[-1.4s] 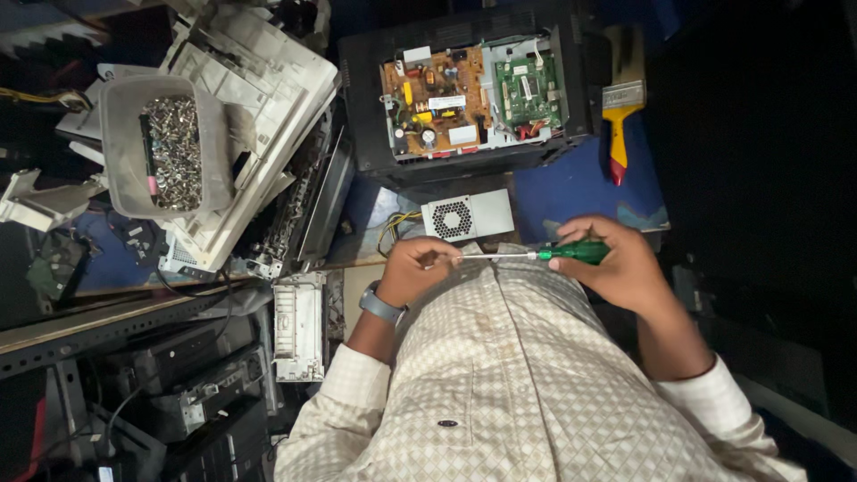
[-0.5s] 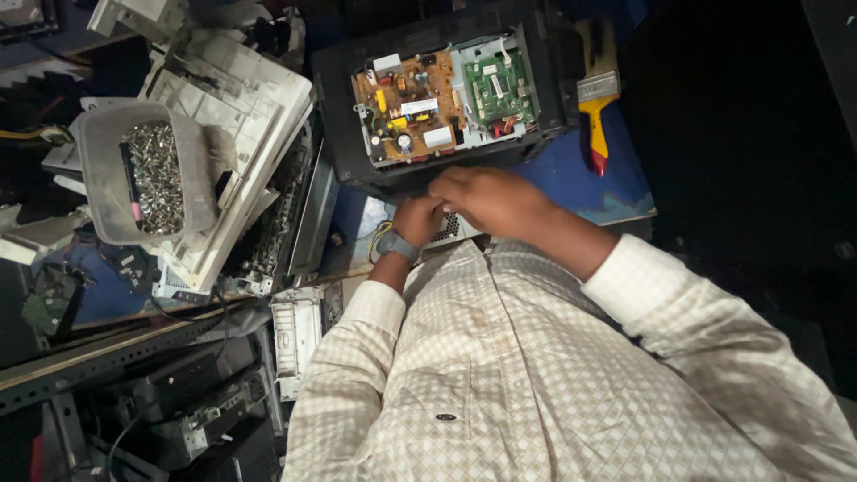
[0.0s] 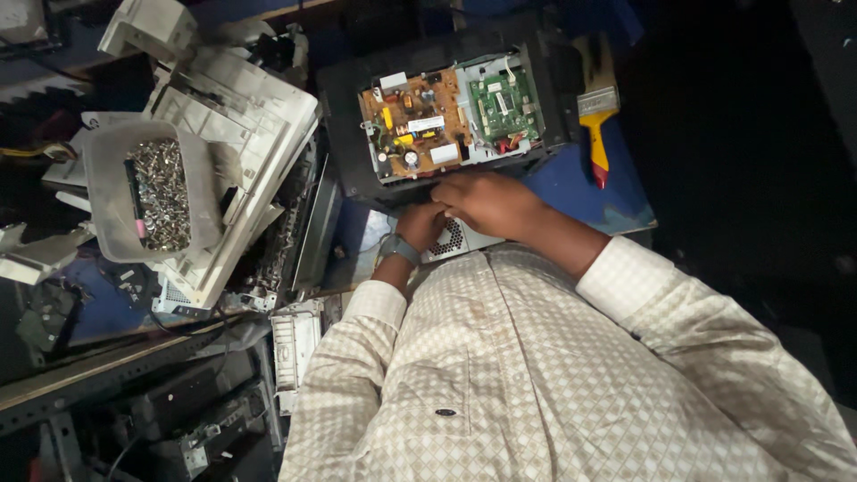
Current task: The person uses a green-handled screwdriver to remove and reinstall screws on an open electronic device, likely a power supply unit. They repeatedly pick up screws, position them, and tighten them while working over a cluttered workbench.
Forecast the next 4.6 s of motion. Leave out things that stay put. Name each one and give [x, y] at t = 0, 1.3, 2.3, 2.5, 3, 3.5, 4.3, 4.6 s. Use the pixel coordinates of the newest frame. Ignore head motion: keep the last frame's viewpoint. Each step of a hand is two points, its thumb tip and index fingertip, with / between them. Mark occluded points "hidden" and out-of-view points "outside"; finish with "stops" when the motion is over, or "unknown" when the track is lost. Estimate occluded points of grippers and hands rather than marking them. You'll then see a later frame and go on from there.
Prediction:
left hand: [448, 215]/[454, 207] [458, 217]/[453, 211] [451, 209]/[444, 213] [444, 201]/[442, 183] [448, 197]/[445, 172] [451, 199]/[445, 196] [442, 197]/[431, 164] [447, 199]/[438, 179]
right hand: [447, 217]/[438, 199] [436, 221]/[460, 203] [429, 209]/[457, 197] [439, 212]/[436, 189] [431, 196]/[440, 182] [426, 186]/[463, 183] [444, 197]/[427, 187] [426, 185]/[455, 182]

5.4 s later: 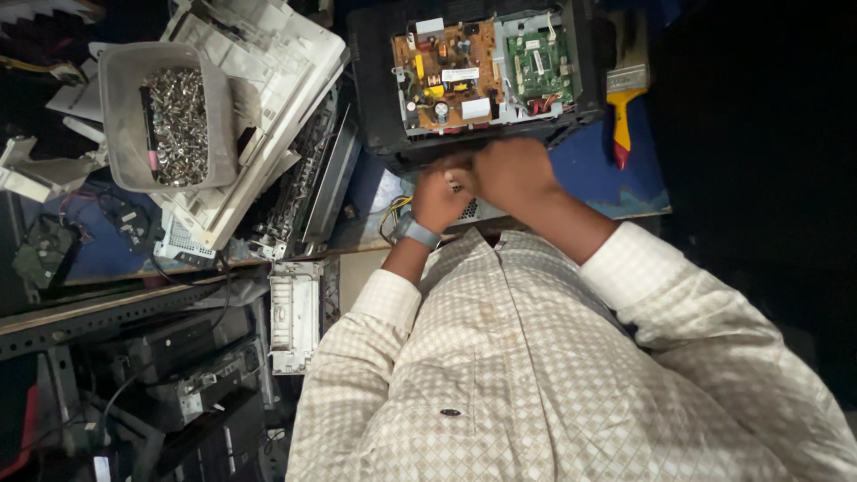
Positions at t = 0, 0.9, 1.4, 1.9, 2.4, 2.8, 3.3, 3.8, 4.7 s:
green-handled screwdriver: [458, 181] [462, 173] [459, 184] [461, 188] hidden hidden hidden [513, 202] hidden
silver power supply unit: [479, 209] [479, 209] [479, 209] [479, 209] [470, 200] [467, 199] [458, 202] [458, 210] [474, 207]
left hand: [468, 184]/[471, 162] [468, 178]/[458, 139] [468, 183]/[467, 182] [470, 191]/[473, 167] [451, 230]/[440, 183] [457, 221]/[445, 185] [454, 230]/[443, 187] [452, 238]/[446, 190] [396, 227]/[396, 217]
right hand: [458, 181]/[490, 179] [474, 177]/[472, 166] [461, 175]/[488, 172] [479, 185]/[477, 179] [482, 182]/[486, 181] [492, 192]/[492, 185] [492, 194]/[496, 186] [505, 205]/[529, 209] [490, 227]/[488, 189]

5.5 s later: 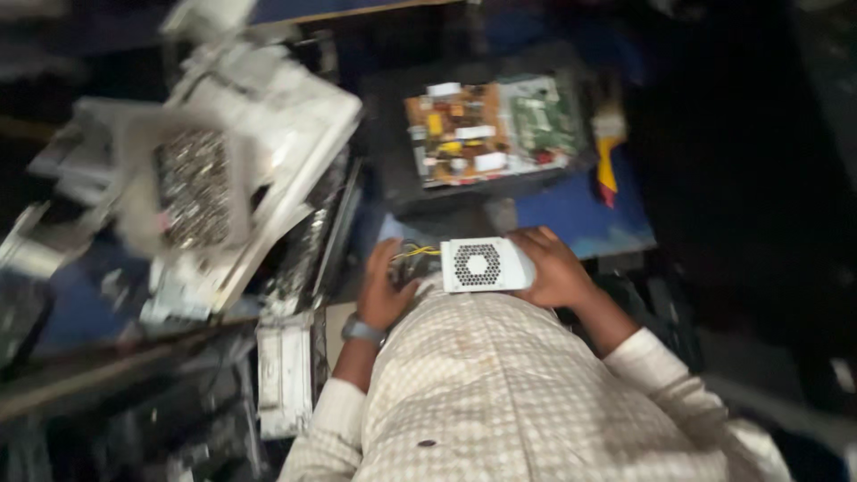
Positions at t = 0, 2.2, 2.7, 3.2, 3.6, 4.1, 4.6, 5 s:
green-handled screwdriver: hidden [404, 267] [380, 233] hidden hidden hidden [384, 291] hidden
black printer with exposed circuit boards: [483, 130] [483, 130] [483, 130] [488, 148] [487, 161] [488, 195] [507, 180] [507, 180]
left hand: [417, 284]/[396, 242] [417, 255]/[416, 248] [415, 223]/[372, 201] [428, 220]/[372, 188] [417, 218]/[359, 201] [423, 264]/[367, 248] [380, 274]/[369, 253] [522, 282]/[522, 289]

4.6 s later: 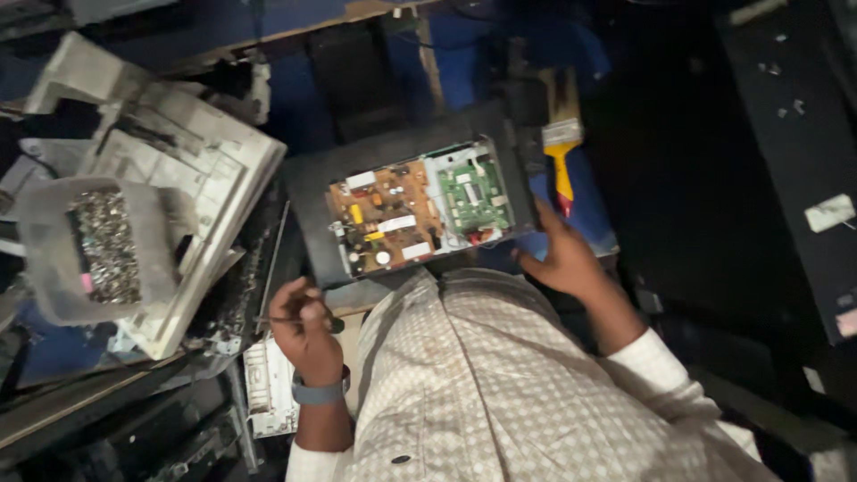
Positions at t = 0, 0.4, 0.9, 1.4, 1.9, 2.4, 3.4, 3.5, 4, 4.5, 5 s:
green-handled screwdriver: [319, 323] hidden hidden hidden [430, 298] [434, 309] [454, 319] [461, 317] [483, 274] [486, 275] [497, 276]
small metal screw: hidden hidden hidden [823, 108] [634, 210] [477, 293] [367, 279] [359, 273] [396, 254] [399, 257] [403, 270]
left hand: [311, 308]/[302, 287] [433, 307]/[446, 309] [444, 294]/[458, 296] [438, 289]/[452, 290] [466, 291]/[468, 278] [475, 305]/[473, 293] [351, 285]/[350, 276] [348, 279]/[346, 268] [377, 258]/[385, 248] [393, 259]/[401, 251] [398, 276]/[401, 267]
right hand: [518, 254]/[533, 192] [567, 240]/[576, 212] [794, 160]/[800, 153] [837, 121]/[848, 109] [686, 181]/[682, 176] [486, 296]/[479, 293] [469, 323]/[450, 305] [476, 326]/[461, 307] [490, 287]/[486, 262] [491, 292]/[487, 263] [519, 288]/[525, 266]

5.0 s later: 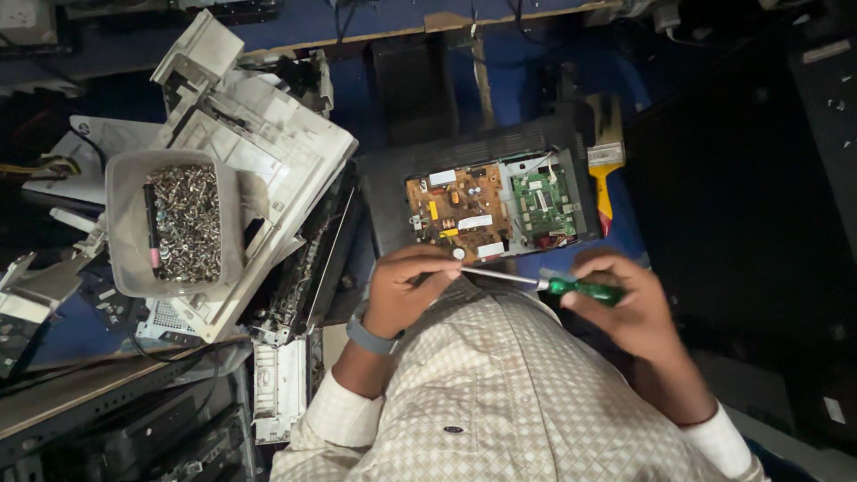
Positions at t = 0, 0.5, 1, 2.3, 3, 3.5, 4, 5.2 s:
green-handled screwdriver: [546, 284] [572, 227] [547, 137] [540, 148] [526, 153] [522, 155] [528, 145] [544, 145]
left hand: [453, 273]/[458, 264] [487, 255]/[499, 239] [512, 174]/[510, 169] [512, 173]/[518, 155] [541, 166]/[543, 140] [540, 163]/[545, 123] [539, 153]/[542, 118] [548, 171]/[548, 142]
right hand: [567, 298]/[575, 276] [591, 224]/[620, 185] [539, 140]/[555, 76] [520, 161]/[558, 113] [533, 153]/[566, 128] [533, 144]/[551, 120] [561, 156]/[550, 120] [530, 141]/[554, 125]

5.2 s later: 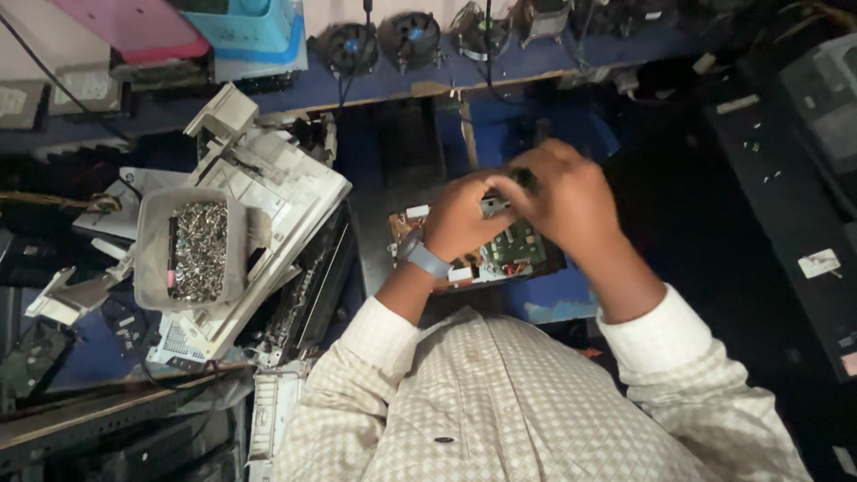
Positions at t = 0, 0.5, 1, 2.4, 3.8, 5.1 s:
green-handled screwdriver: [509, 187] [489, 187] [498, 183] [493, 195] [407, 242] [496, 343]
left hand: [516, 210]/[515, 185] [497, 199]/[494, 180] [480, 201]/[498, 176] [490, 206]/[501, 189] [425, 280]/[425, 280] [497, 313]/[504, 302]
right hand: [493, 184]/[513, 170] [499, 195]/[491, 164] [490, 186]/[506, 160] [502, 202]/[497, 173] [784, 166]/[799, 147] [503, 311]/[497, 312]

